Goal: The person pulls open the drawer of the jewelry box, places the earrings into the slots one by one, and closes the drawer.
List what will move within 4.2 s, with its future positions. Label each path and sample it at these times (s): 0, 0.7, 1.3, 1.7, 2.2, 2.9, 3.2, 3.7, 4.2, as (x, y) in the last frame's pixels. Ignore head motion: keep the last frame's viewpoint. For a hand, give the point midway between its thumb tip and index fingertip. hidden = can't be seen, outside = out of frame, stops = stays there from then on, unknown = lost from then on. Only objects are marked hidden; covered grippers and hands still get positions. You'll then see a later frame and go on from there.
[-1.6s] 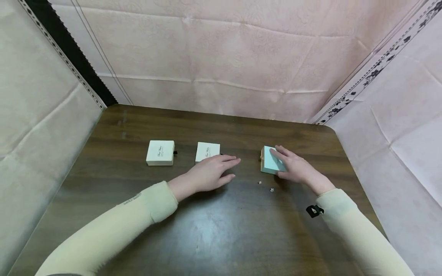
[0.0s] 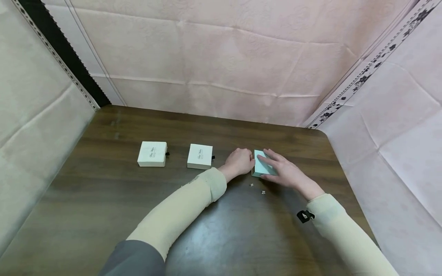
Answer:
light blue jewelry box with sliding drawer: (263, 163) (263, 163) (260, 163) (254, 163) stops
left hand: (250, 162) (249, 163) (243, 164) (237, 166) (236, 165) (236, 165) (235, 161) (244, 165) (252, 179)

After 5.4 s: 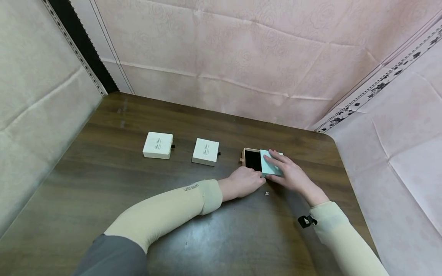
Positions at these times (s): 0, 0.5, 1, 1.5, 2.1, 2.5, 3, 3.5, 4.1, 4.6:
left hand: (258, 182) (257, 165) (253, 158) (250, 157) (251, 156) (251, 155) (247, 157) (245, 160) (242, 159) (253, 164)

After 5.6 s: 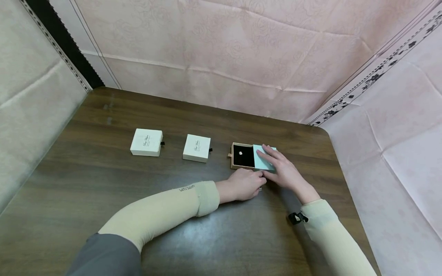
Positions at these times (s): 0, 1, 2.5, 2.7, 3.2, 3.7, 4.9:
small stud earring: (260, 189) hidden (248, 153) (248, 154) (248, 155) hidden (250, 155)
left hand: (258, 187) (255, 182) (244, 151) (245, 151) (245, 151) (249, 150) (238, 148)

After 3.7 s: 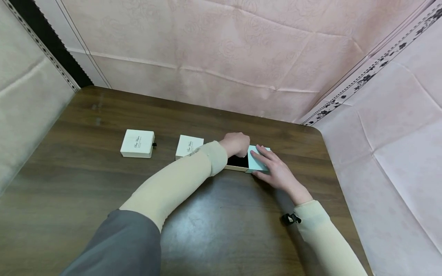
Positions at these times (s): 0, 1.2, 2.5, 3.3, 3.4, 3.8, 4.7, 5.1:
light blue jewelry box with sliding drawer: (247, 159) (247, 159) (247, 159) (253, 160) (253, 159) (257, 160) (253, 160) (251, 161)
left hand: (243, 150) (232, 149) (226, 162) (239, 167) (240, 167) (245, 168) (241, 168) (232, 172)

